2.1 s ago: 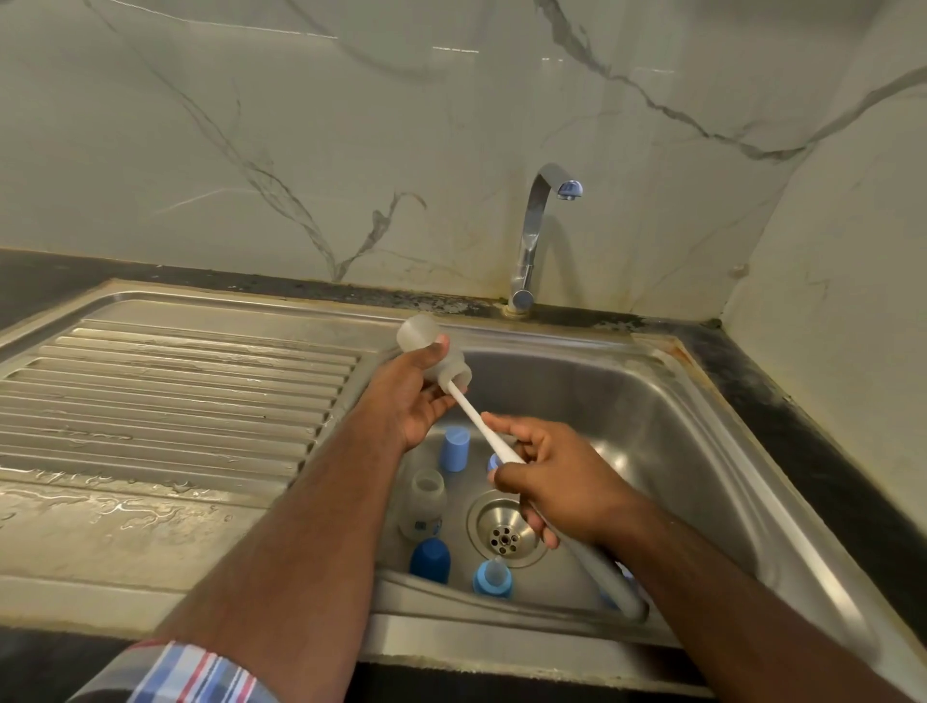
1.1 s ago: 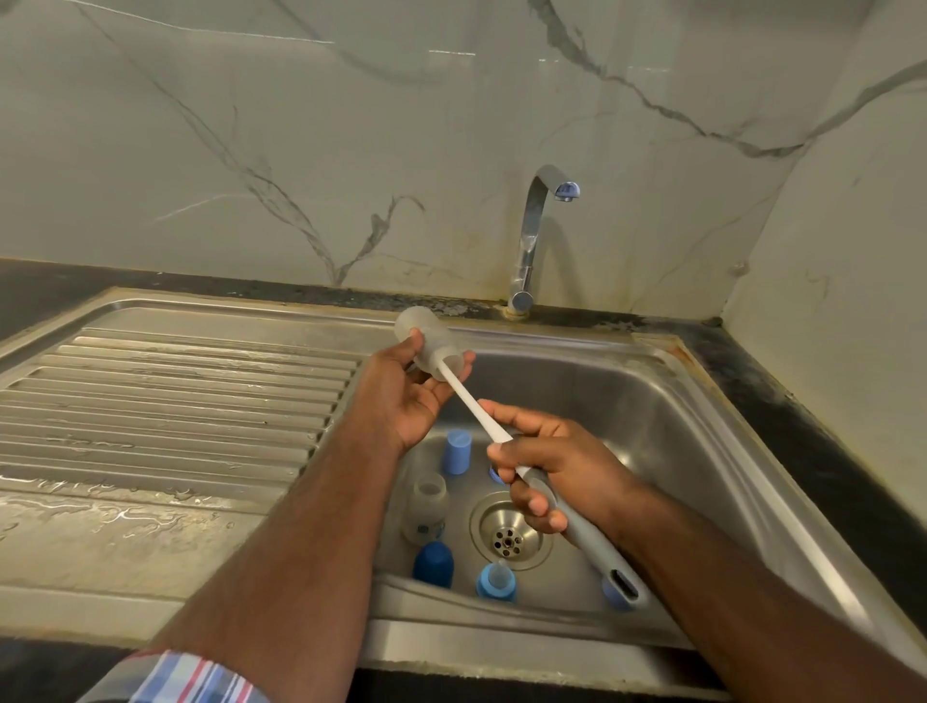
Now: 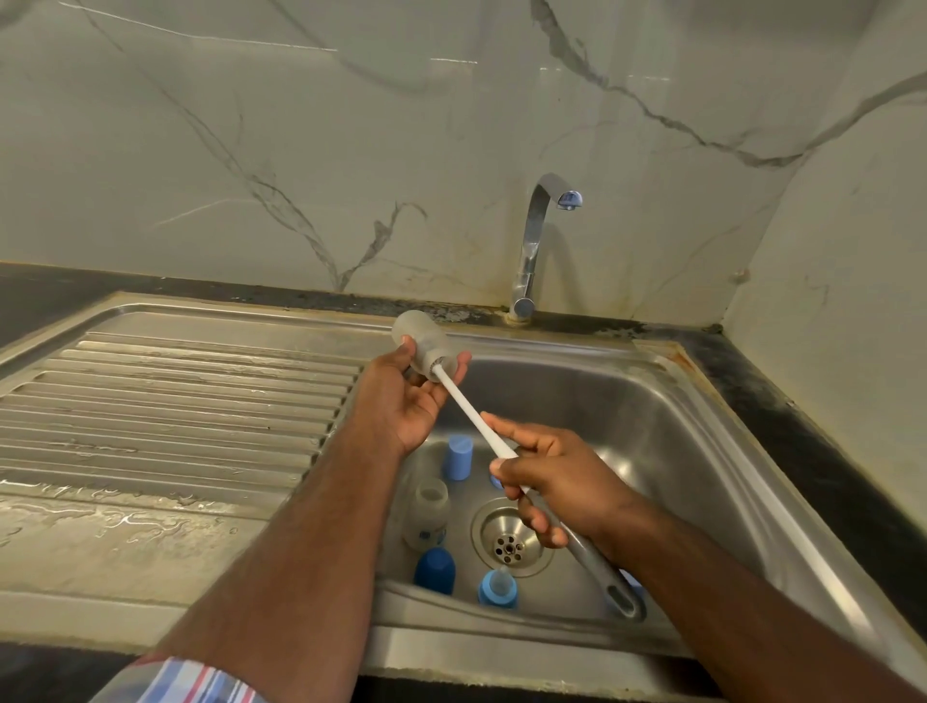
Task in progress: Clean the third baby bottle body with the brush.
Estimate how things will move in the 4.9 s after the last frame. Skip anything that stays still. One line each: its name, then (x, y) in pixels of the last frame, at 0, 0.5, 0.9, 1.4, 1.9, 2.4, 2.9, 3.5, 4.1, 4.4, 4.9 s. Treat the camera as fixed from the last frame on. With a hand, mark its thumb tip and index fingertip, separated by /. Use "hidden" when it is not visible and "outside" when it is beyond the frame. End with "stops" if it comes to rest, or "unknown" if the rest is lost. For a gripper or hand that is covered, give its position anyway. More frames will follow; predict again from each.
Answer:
small translucent baby bottle: (424, 344) (436, 360) (429, 352) (434, 350) (434, 345) (433, 339) (432, 333) (433, 354) (429, 346) (431, 343) (447, 350)
white and grey bottle brush: (508, 458) (531, 453) (517, 448) (521, 457) (521, 454) (515, 452) (502, 447) (514, 452) (514, 458) (504, 445) (526, 437)
left hand: (418, 338)/(432, 346) (432, 329)/(440, 368) (437, 345)/(434, 357) (431, 350)/(443, 360) (430, 345)/(445, 352) (427, 343)/(442, 350) (426, 338)/(446, 346) (437, 344)/(438, 357) (421, 340)/(432, 354) (424, 338)/(436, 352) (443, 346)/(449, 357)
right hand: (495, 469)/(476, 412) (510, 457)/(495, 401) (506, 450)/(493, 413) (503, 467)/(484, 413) (503, 462)/(485, 408) (498, 463)/(482, 408) (490, 454)/(479, 400) (502, 454)/(495, 404) (498, 466)/(480, 410) (489, 445)/(483, 400) (520, 443)/(507, 374)

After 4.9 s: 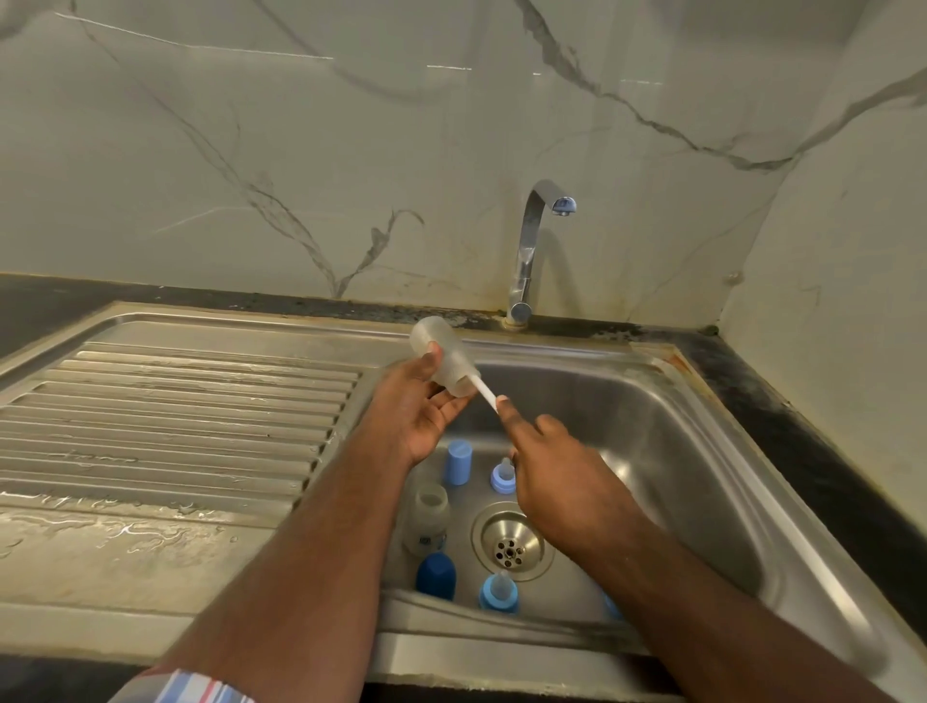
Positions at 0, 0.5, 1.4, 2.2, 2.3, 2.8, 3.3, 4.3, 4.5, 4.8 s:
small translucent baby bottle: (445, 355) (432, 347) (404, 353) (445, 373) (458, 372) (445, 364) (454, 370) (455, 368) (451, 370) (442, 367)
white and grey bottle brush: (524, 441) (525, 454) (561, 449) (549, 417) (561, 414) (554, 415) (551, 410) (556, 408) (540, 419) (539, 417)
left hand: (441, 352)/(446, 362) (432, 346)/(434, 349) (424, 354)/(391, 339) (465, 400)/(444, 340) (472, 405)/(457, 344) (465, 392)/(442, 338) (469, 375)/(449, 344) (448, 349)/(454, 347) (437, 352)/(442, 340) (428, 346)/(445, 351)
right hand: (518, 447)/(504, 379) (511, 463)/(491, 412) (547, 444)/(533, 414) (546, 410)/(538, 382) (557, 403)/(552, 378) (549, 406)/(539, 384) (552, 406)/(539, 385) (553, 404)/(546, 377) (540, 412)/(526, 395) (542, 409)/(527, 394)

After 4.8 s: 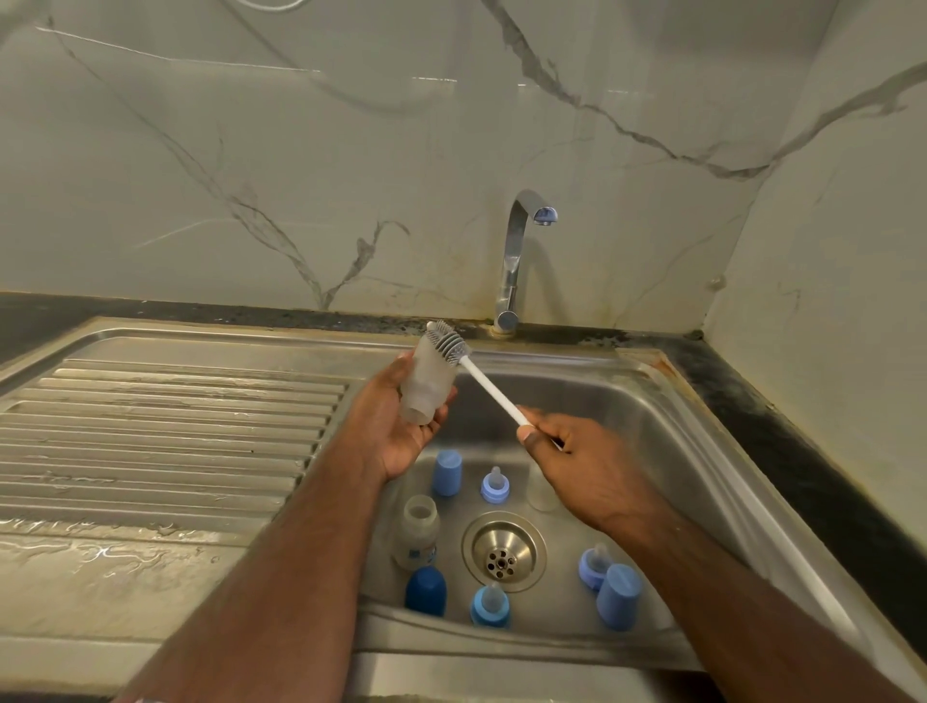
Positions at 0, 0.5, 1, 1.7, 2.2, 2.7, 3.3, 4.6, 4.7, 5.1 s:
small translucent baby bottle: (429, 377) (419, 373) (431, 374) (422, 370) (418, 369) (419, 368) (424, 370) (408, 362) (403, 362) (424, 365)
left hand: (414, 357)/(431, 361) (398, 353)/(415, 346) (427, 353)/(425, 346) (412, 349)/(422, 343) (407, 347)/(420, 347) (403, 349)/(421, 356) (409, 351)/(428, 359) (407, 351)/(398, 347) (396, 344)/(402, 351) (409, 345)/(422, 354)

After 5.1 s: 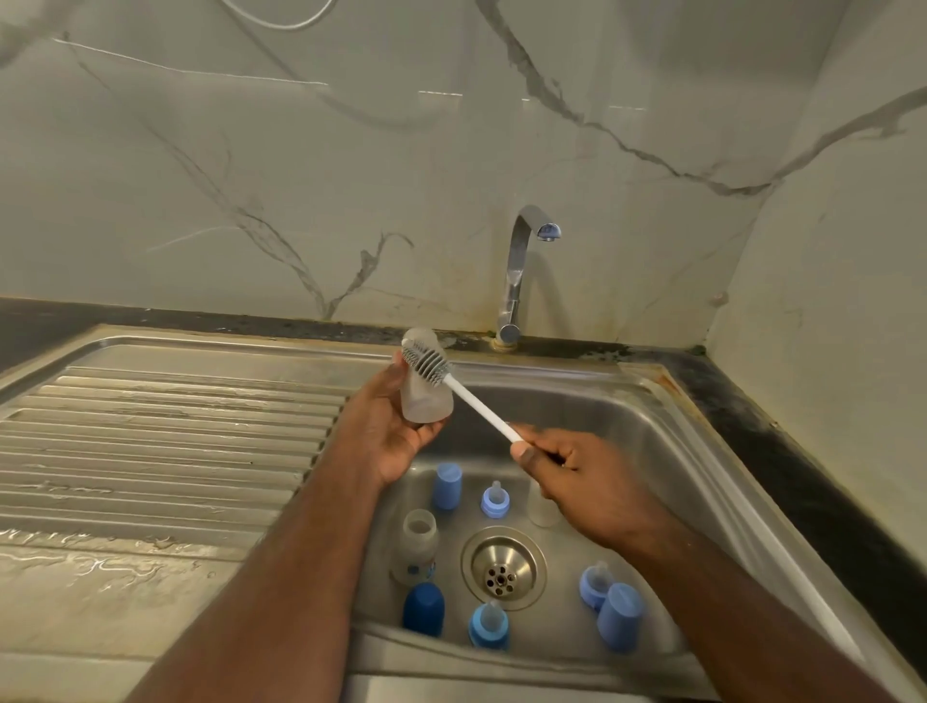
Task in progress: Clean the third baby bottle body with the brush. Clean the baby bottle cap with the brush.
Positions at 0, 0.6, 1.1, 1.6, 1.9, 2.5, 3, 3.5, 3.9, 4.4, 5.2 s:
small translucent baby bottle: (426, 378) (421, 383) (506, 431) (628, 514) (636, 536) (635, 532) (627, 548) stops
white and grey bottle brush: (521, 444) (521, 449) (633, 425) (670, 427) (662, 430) (653, 434) (649, 439) (646, 443) (618, 428) (569, 454) (548, 452)
light blue bottle cap with teat: (597, 584) (597, 584) (597, 584) (597, 584) (597, 584) (597, 584) (597, 584) (594, 585) (521, 473) (433, 393) (443, 388)
left hand: (411, 358)/(424, 367) (399, 361)/(426, 367) (501, 407)/(496, 416) (624, 534)/(621, 483) (634, 551)/(631, 490) (626, 552)/(609, 478) (594, 584)/(586, 559) (598, 561)/(594, 559) (517, 448)/(514, 454) (421, 376)/(437, 389) (434, 378)/(444, 385)
right hand: (522, 437)/(506, 427) (521, 446)/(504, 436) (622, 422)/(616, 420) (652, 427)/(649, 428) (646, 424)/(645, 422) (640, 432)/(642, 425) (637, 438)/(637, 437) (635, 440)/(635, 437) (609, 424)/(601, 421) (562, 455)/(544, 423) (538, 449)/(523, 416)

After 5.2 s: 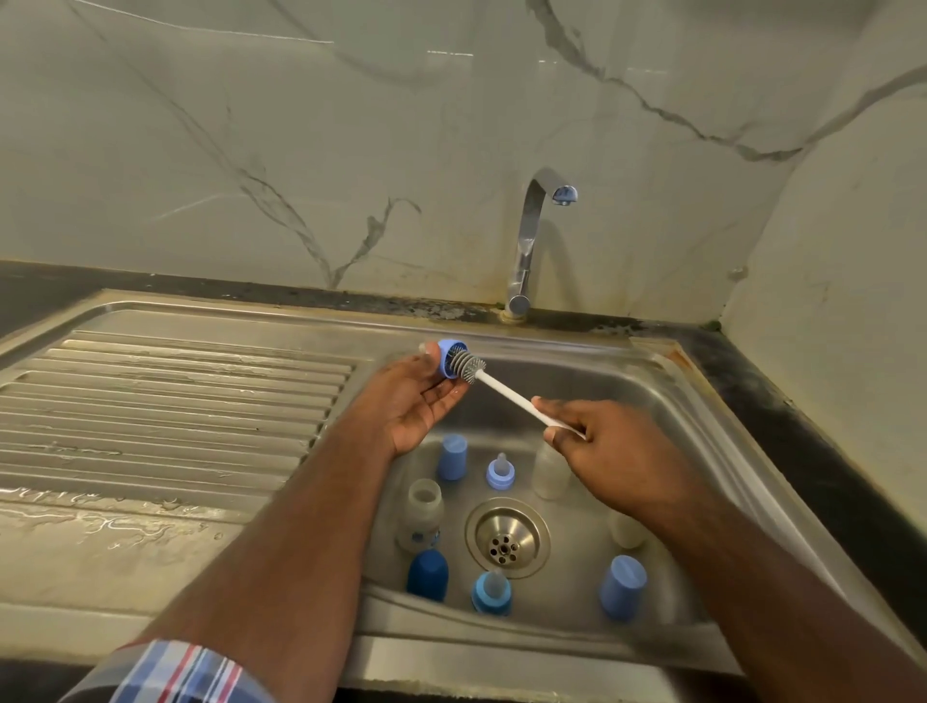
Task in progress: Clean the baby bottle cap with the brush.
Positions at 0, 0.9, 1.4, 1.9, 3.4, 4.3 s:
white and grey bottle brush: (556, 425) (549, 433) (549, 433) (549, 435) (539, 442) (546, 433)
light blue bottle cap with teat: (450, 358) (439, 347) stops
left hand: (441, 348)/(451, 355) (429, 349)/(445, 341) (438, 353)/(445, 352) (437, 351)/(449, 347) (438, 348)/(446, 345) (443, 355)/(453, 335)
right hand: (547, 421)/(532, 388) (543, 431)/(521, 402) (540, 421)/(524, 383) (544, 429)/(525, 400) (538, 438)/(514, 406) (542, 432)/(521, 403)

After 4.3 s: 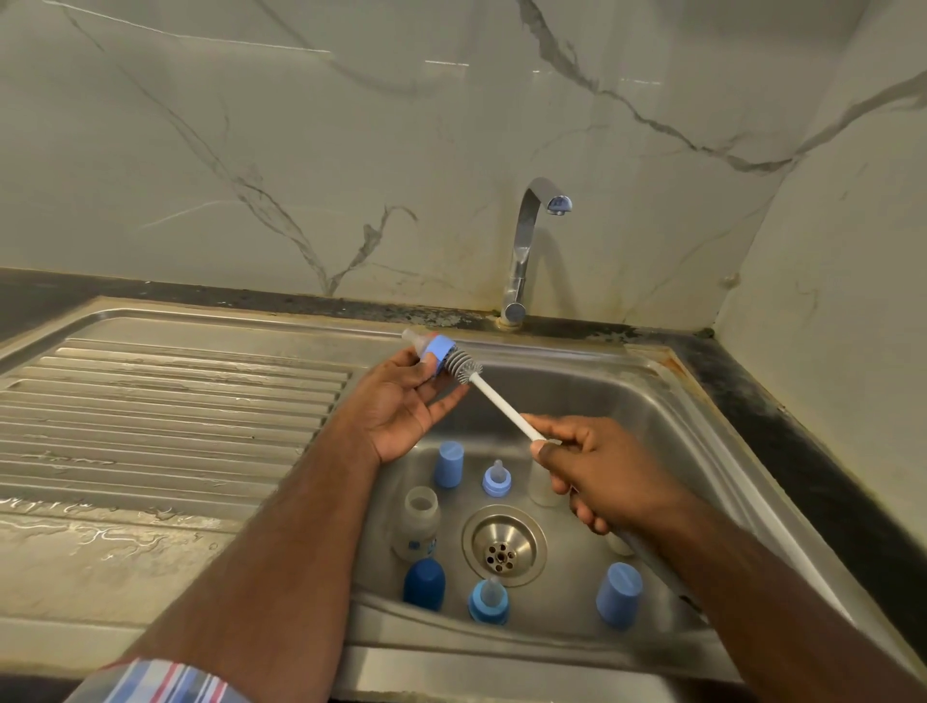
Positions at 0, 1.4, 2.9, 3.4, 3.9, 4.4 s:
white and grey bottle brush: (542, 441) (533, 452) (559, 418) (547, 429) (546, 425) (558, 422)
light blue bottle cap with teat: (435, 351) (433, 350) (458, 366) (452, 371) (459, 371) (451, 364)
left hand: (439, 363)/(448, 343) (436, 358)/(447, 345) (458, 379)/(455, 348) (461, 376)/(454, 349) (461, 389)/(456, 355) (450, 366)/(448, 353)
right hand: (538, 439)/(516, 410) (533, 451)/(506, 420) (547, 415)/(538, 377) (539, 425)/(528, 391) (539, 426)/(526, 392) (545, 419)/(536, 382)

